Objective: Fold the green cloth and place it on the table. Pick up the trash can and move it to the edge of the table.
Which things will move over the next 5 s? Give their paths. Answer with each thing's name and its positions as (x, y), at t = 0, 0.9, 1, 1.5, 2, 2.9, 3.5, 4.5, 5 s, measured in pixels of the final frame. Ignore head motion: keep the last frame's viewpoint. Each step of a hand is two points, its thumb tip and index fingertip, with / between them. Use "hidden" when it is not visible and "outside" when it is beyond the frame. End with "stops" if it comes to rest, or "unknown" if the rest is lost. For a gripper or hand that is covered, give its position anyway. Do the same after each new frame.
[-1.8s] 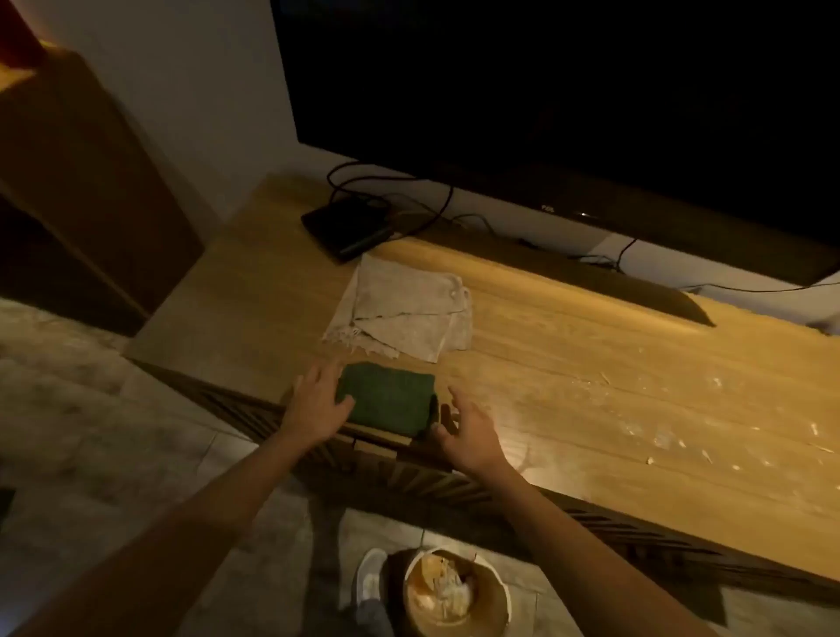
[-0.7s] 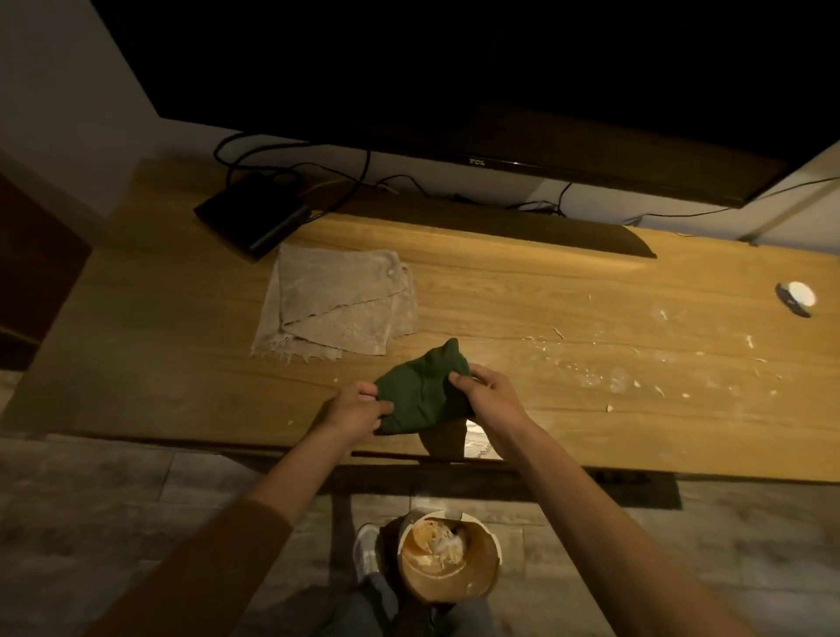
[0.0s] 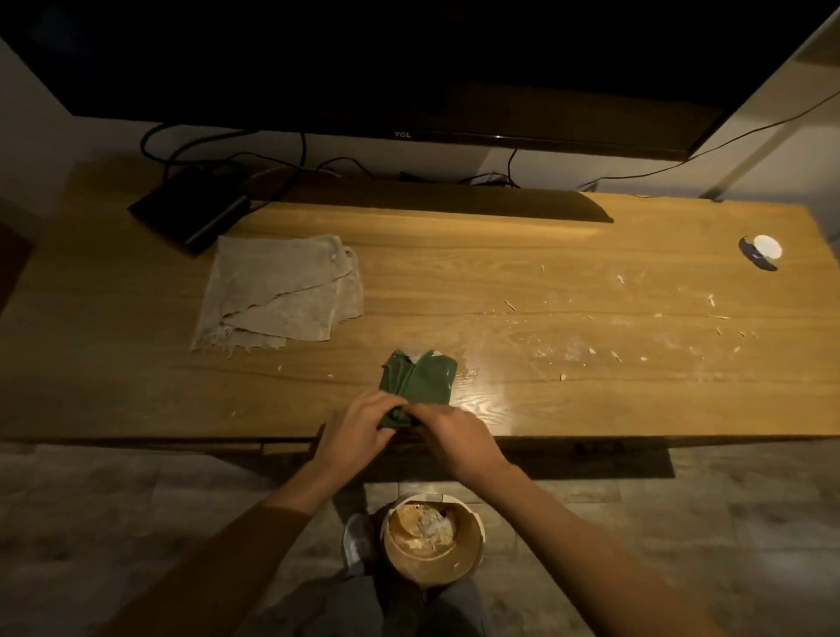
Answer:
green cloth: (419, 384) (414, 382) (412, 379) (402, 388) (417, 385) (417, 385) (417, 385) (417, 385) (408, 376)
small beige trash can: (433, 540) (433, 540) (433, 540) (433, 540) (433, 540) (433, 540) (429, 532) (404, 596) (360, 566)
left hand: (389, 430)/(404, 402) (401, 372)/(398, 348) (408, 378)/(406, 345) (392, 414)/(384, 376) (399, 430)/(374, 378) (418, 598)/(388, 584) (430, 581)/(424, 584) outside (347, 628)/outside
right hand: (418, 426)/(401, 402) (435, 368)/(434, 341) (421, 373)/(418, 344) (417, 392)/(415, 357) (448, 424)/(461, 384) (506, 558)/(490, 519) (478, 532)/(480, 519) (476, 565)/(478, 541) (396, 435)/(380, 387)

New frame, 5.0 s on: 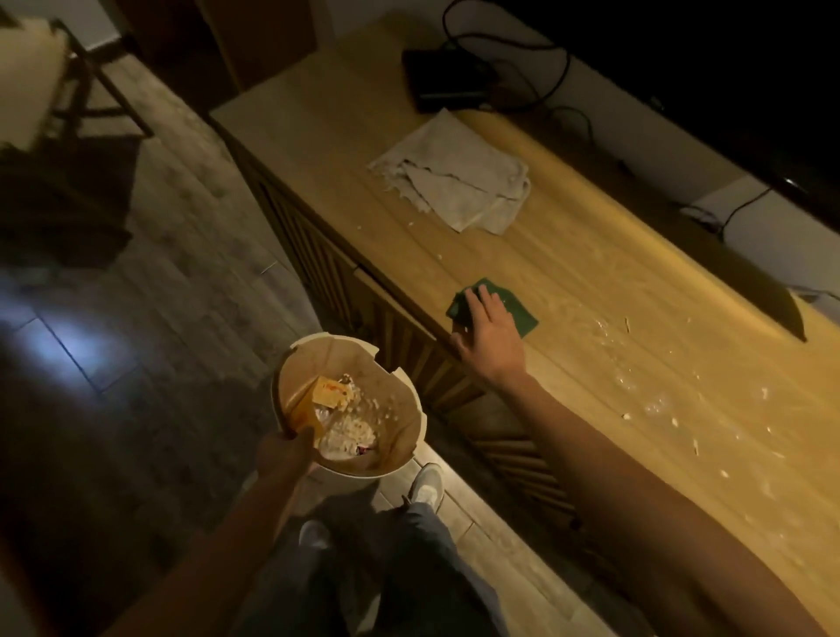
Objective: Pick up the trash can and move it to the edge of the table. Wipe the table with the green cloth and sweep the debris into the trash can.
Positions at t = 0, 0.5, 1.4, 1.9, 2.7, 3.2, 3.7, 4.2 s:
green cloth: (496, 305) (500, 310) (301, 277) (389, 335) (535, 442) (624, 358) (589, 178) (501, 253)
small beige trash can: (349, 406) (334, 375) (293, 311) (337, 362) (475, 489) (478, 495) (434, 431) (440, 431)
left hand: (312, 427)/(301, 442) (302, 387)/(298, 408) (267, 318)/(256, 332) (306, 372)/(296, 383) (446, 511)/(434, 527) (450, 509)/(435, 535) (404, 442)/(403, 473) (409, 444)/(404, 467)
right hand: (453, 333)/(471, 289) (487, 327)/(504, 296) (310, 278)/(309, 258) (387, 323)/(391, 314) (539, 440)/(538, 424) (646, 364)/(643, 346) (603, 195)/(604, 176) (510, 268)/(506, 243)

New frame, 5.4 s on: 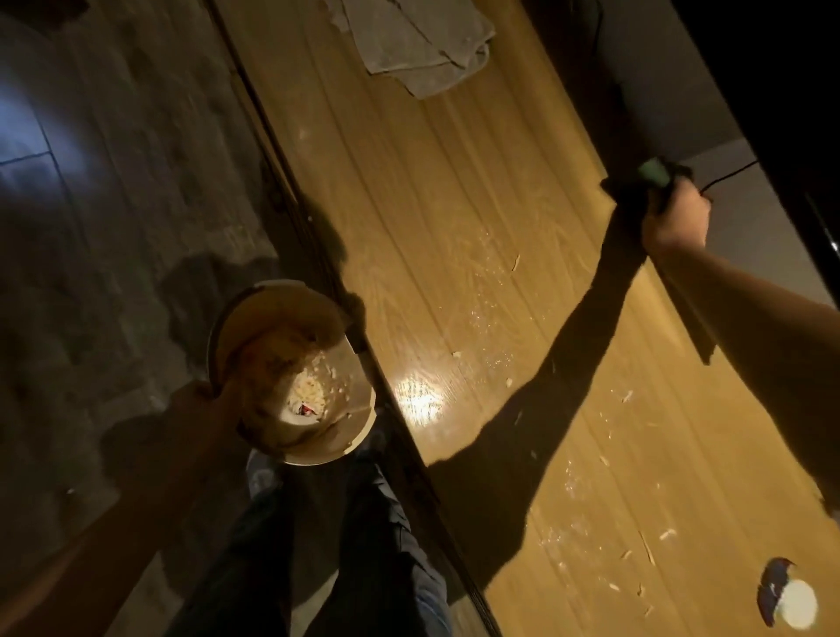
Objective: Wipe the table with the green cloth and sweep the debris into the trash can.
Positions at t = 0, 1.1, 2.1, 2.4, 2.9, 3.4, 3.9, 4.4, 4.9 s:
green cloth: (656, 179) (243, 395) (664, 243) (607, 253) (425, 317) (300, 420) (646, 301) (629, 260) (361, 327)
small beige trash can: (293, 373) (281, 378) (301, 388) (306, 395) (306, 403) (296, 426) (307, 418) (297, 392) (285, 377)
left hand: (243, 365)/(238, 409) (225, 386)/(216, 411) (243, 382)/(223, 423) (250, 394)/(237, 427) (256, 396)/(237, 424) (243, 433)/(229, 443) (260, 422)/(239, 446) (243, 393)/(228, 425) (232, 380)/(219, 404)
right hand: (656, 198)/(663, 189) (256, 407)/(253, 380) (663, 256)/(673, 256) (605, 268)/(611, 238) (419, 341)/(413, 302) (314, 439)/(302, 403) (649, 315)/(669, 287) (622, 278)/(643, 259) (354, 354)/(359, 314)

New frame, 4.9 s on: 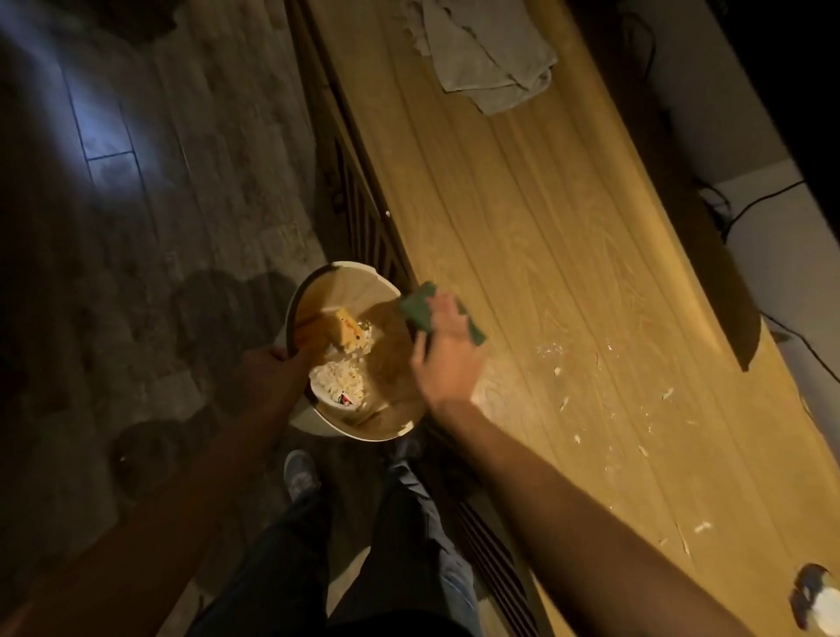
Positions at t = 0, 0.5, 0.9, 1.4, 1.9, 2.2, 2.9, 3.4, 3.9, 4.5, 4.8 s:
green cloth: (428, 310) (401, 254) (433, 178) (335, 282) (610, 249) (744, 282) (540, 347) (399, 455) (766, 355) (646, 364) (470, 418)
small beige trash can: (356, 351) (340, 327) (331, 293) (318, 297) (333, 336) (355, 372) (380, 415) (385, 441) (393, 452) stops
left hand: (311, 349)/(300, 369) (296, 326)/(284, 351) (286, 291)/(278, 310) (279, 301)/(270, 316) (282, 344)/(274, 361) (304, 371)/(292, 393) (332, 422)/(323, 442) (338, 452)/(326, 456) (349, 458)/(345, 478) (349, 458)/(343, 479) (351, 461)/(339, 481)
right hand: (421, 333)/(427, 298) (404, 257)/(409, 238) (437, 207)/(441, 174) (343, 291)/(346, 265) (612, 259)/(623, 237) (745, 299)/(751, 298) (533, 368)/(545, 337) (409, 469)/(408, 431) (763, 383)/(779, 357) (644, 383)/(660, 358) (471, 449)/(476, 407)

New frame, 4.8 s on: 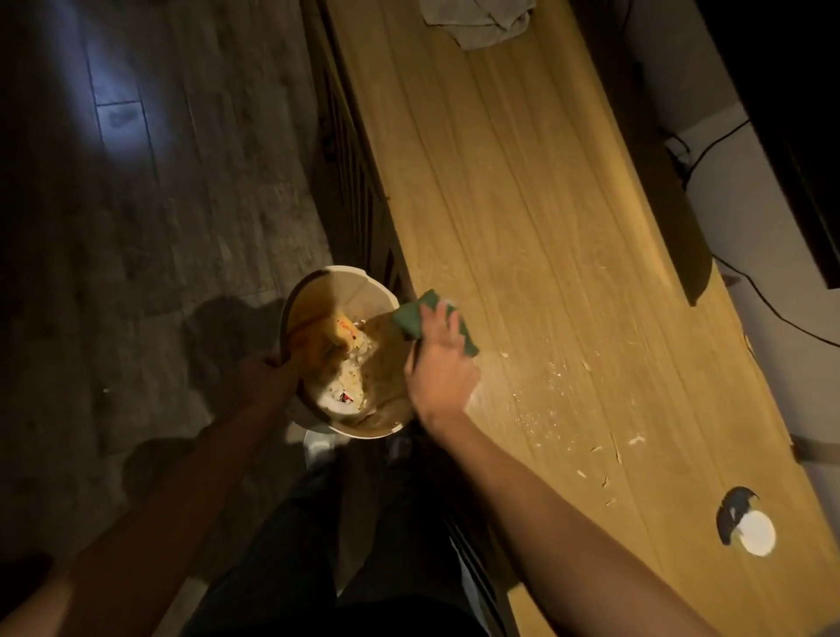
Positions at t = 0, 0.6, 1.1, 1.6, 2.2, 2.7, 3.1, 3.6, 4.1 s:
green cloth: (423, 318) (460, 185) (349, 223) (345, 326) (630, 319) (718, 322) (545, 328) (371, 419) (682, 282)
small beige trash can: (349, 352) (324, 313) (320, 266) (310, 343) (356, 406) (368, 402) (367, 401) (365, 416) (368, 417)
left hand: (309, 353)/(294, 367) (279, 309)/(268, 327) (277, 268)/(269, 282) (271, 341)/(262, 353) (309, 400)/(300, 420) (322, 399)/(310, 427) (320, 398)/(309, 421) (325, 415)/(311, 442) (322, 413)/(313, 444)
right hand: (421, 347)/(429, 308) (463, 195)/(476, 174) (360, 248)/(357, 219) (345, 329)/(350, 310) (638, 322)/(643, 308) (716, 339)/(732, 324) (537, 347)/(552, 316) (364, 441)/(375, 394) (685, 295)/(695, 273)

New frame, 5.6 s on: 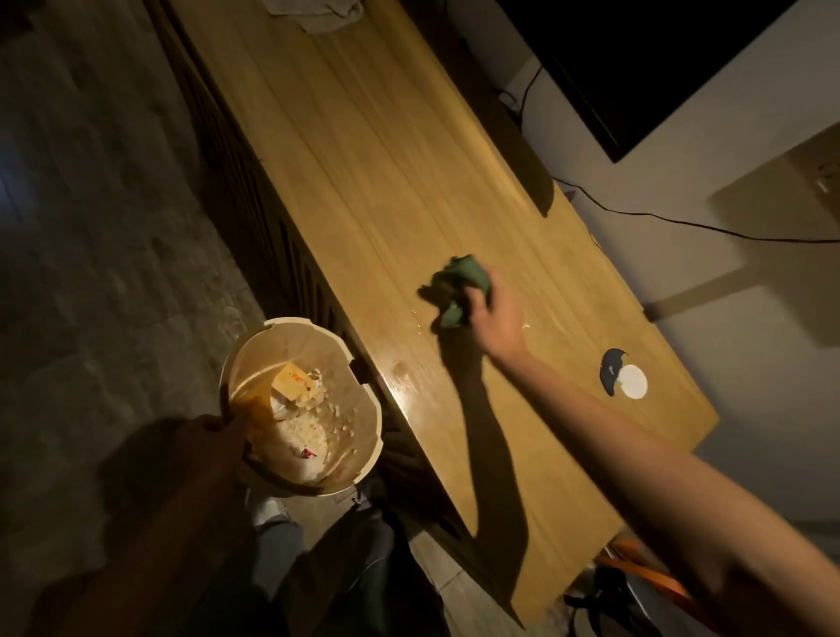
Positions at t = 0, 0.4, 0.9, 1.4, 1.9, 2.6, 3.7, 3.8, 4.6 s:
green cloth: (463, 285) (612, 266) (483, 265) (292, 457) (402, 353) (587, 287) (448, 404) (518, 369) (529, 341)
small beige trash can: (302, 406) (308, 414) (310, 417) (310, 429) (317, 443) (322, 437) (335, 473) (338, 474) (346, 482)
left hand: (244, 408)/(238, 436) (261, 419)/(253, 447) (261, 425)/(253, 452) (258, 438)/(249, 459) (263, 445)/(255, 478) (270, 442)/(266, 472) (275, 475)/(271, 476) (282, 474)/(282, 482) (294, 487)/(294, 502)
right hand: (470, 287)/(468, 268) (615, 281)/(617, 263) (489, 282)/(490, 256) (299, 466)/(292, 437) (412, 357)/(410, 333) (591, 301)/(592, 288) (459, 403)/(459, 384) (529, 370)/(530, 354) (538, 359)/(538, 334)

